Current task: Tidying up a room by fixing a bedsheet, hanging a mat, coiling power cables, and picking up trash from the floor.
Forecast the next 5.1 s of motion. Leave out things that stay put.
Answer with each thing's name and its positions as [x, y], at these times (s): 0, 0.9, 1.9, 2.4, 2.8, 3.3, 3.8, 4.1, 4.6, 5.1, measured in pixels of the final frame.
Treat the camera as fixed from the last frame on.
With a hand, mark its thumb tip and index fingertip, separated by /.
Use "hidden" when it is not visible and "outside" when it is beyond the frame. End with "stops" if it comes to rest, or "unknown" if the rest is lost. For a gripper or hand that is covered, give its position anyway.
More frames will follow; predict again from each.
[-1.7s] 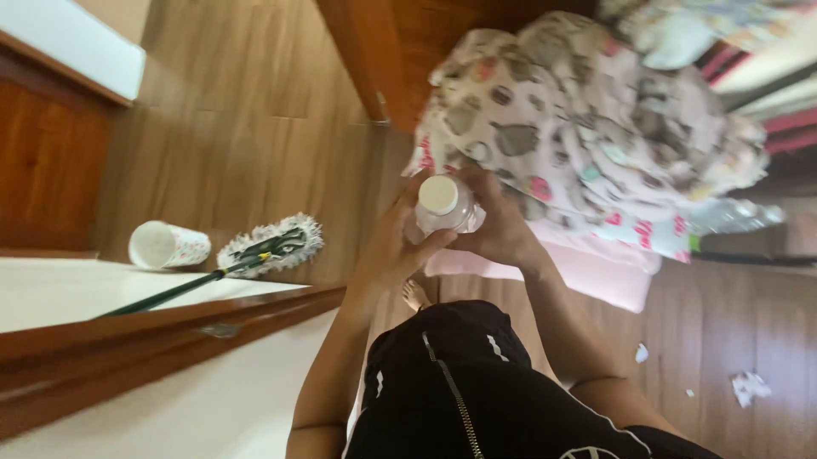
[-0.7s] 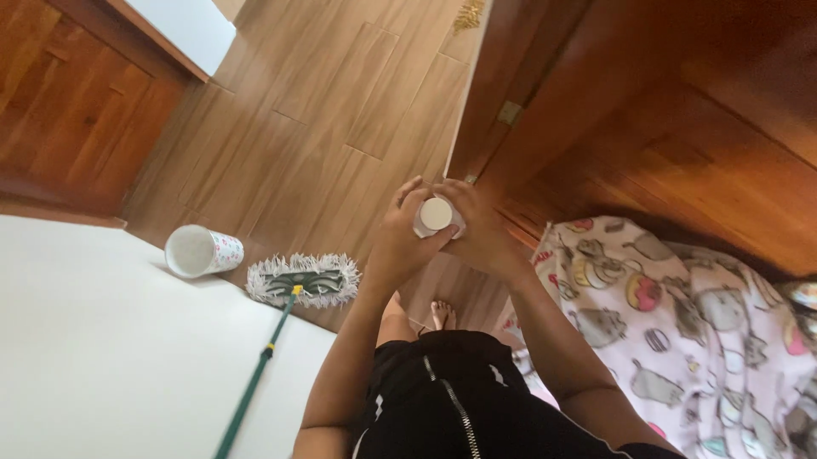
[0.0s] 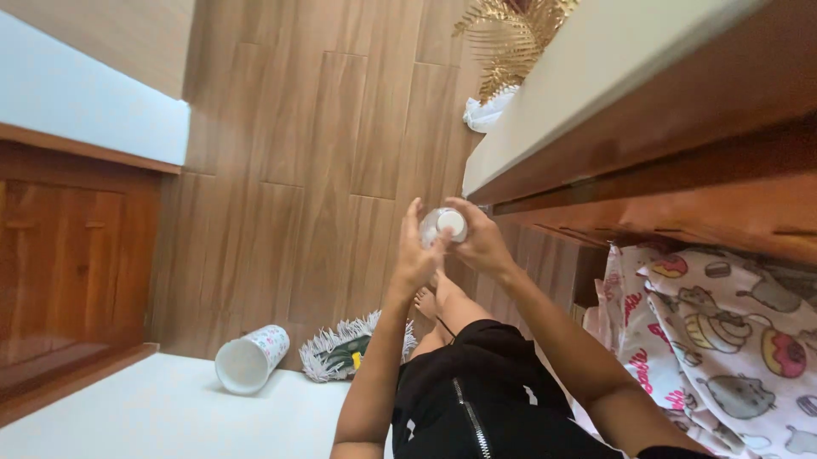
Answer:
clear plastic bottle with white cap: [443, 228] [466, 144] [455, 161] [455, 161] [455, 161] [455, 161] [455, 161] hidden hidden hidden
left hand: [450, 227]/[424, 201] [419, 184]/[424, 184] [419, 161]/[424, 159] [398, 167]/[406, 164] [432, 176]/[440, 181] [565, 372]/[558, 377] outside outside outside outside
right hand: [436, 241]/[446, 199] [465, 147]/[485, 141] [446, 178]/[452, 168] [464, 160]/[465, 153] [509, 234]/[511, 233] [579, 424]/[577, 417] outside outside outside outside

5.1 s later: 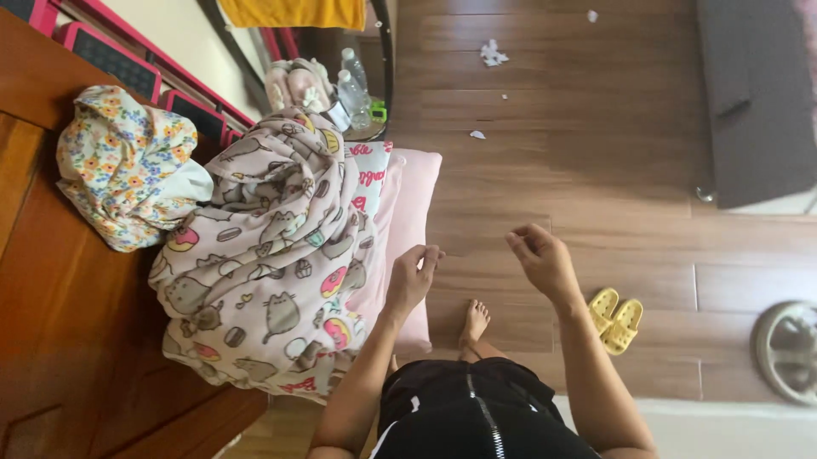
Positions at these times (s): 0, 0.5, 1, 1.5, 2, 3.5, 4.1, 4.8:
clear plastic bottle with white cap: [354, 101] [354, 101] [354, 101] [354, 101] [354, 101] [333, 15] outside [503, 160]
left hand: [435, 247]/[439, 255] [437, 178]/[440, 179] [436, 58]/[440, 60] outside/[392, 2] [355, 25]/[353, 28] [363, 37]/[331, 54] outside/[356, 17] [517, 136]/[503, 199]
right hand: [508, 234]/[511, 234] [491, 161]/[490, 160] [458, 48]/[459, 55] outside [345, 54]/[344, 55] [340, 16]/[321, 6] outside [537, 142]/[479, 177]

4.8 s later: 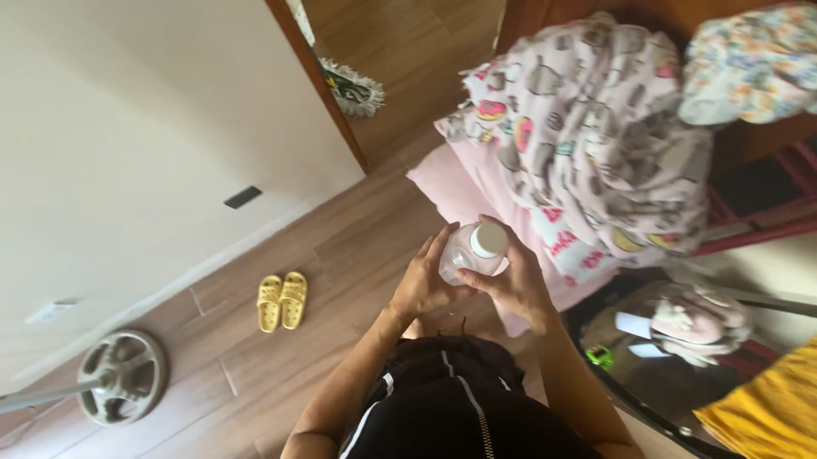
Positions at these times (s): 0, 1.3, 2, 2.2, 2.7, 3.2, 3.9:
clear plastic bottle with white cap: [474, 252] outside outside outside outside outside [525, 1]
left hand: [474, 290]/[452, 223] outside outside outside outside outside outside
right hand: [459, 276]/[484, 218] outside outside outside outside outside outside

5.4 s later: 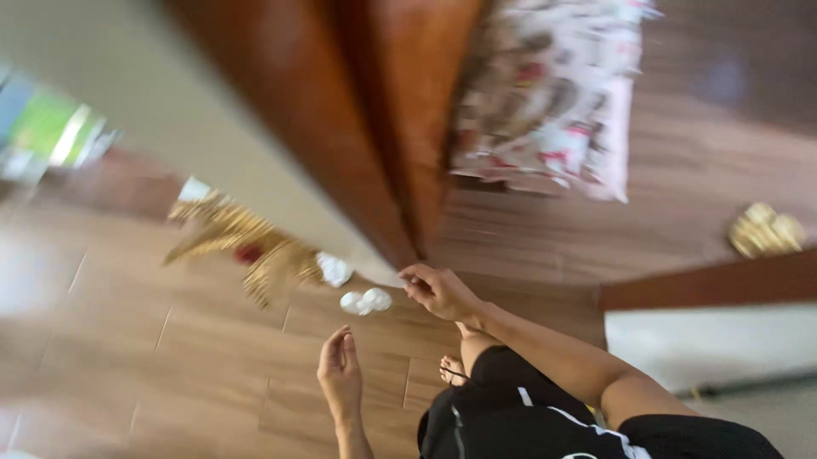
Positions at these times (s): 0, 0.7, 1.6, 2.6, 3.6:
left hand: [348, 338]/[347, 329] [504, 245]/[507, 248] [262, 453]/[268, 444] outside outside
right hand: [405, 289]/[400, 276] [570, 247]/[576, 258] [294, 354]/[300, 356] outside outside

